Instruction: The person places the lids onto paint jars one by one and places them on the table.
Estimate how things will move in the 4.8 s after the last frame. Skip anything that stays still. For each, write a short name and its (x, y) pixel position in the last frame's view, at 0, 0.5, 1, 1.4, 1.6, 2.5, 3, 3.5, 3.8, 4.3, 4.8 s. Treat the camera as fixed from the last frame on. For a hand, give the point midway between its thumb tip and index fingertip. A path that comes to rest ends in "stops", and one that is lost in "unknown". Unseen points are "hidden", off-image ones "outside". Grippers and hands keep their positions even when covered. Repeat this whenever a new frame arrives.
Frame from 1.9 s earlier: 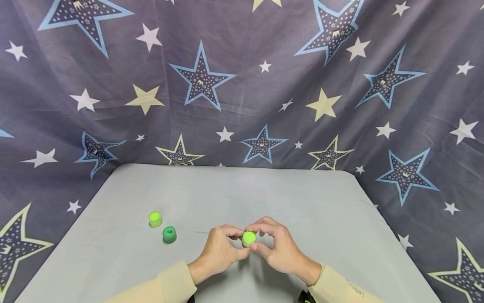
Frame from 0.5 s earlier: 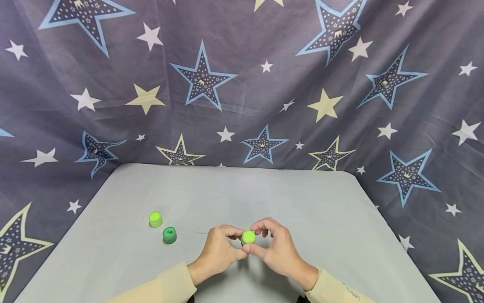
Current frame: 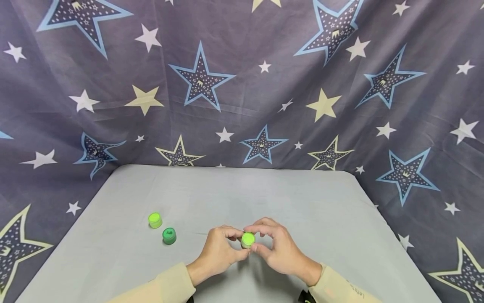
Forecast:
light green paint jar: (247, 242) (247, 242) (247, 241) (247, 241) (247, 241) (247, 242) (247, 242) (247, 242) (245, 242) (232, 239) (209, 240)
light green jar lid: (248, 238) (248, 238) (248, 236) (248, 236) (248, 237) (248, 238) (248, 238) (248, 238) (246, 238) (232, 235) (209, 237)
left hand: (246, 244) (245, 243) (244, 242) (245, 242) (246, 243) (245, 243) (246, 243) (245, 243) (244, 243) (230, 240) (210, 243)
right hand: (241, 238) (241, 238) (242, 239) (240, 236) (240, 237) (240, 240) (239, 239) (239, 239) (239, 238) (244, 231) (250, 227)

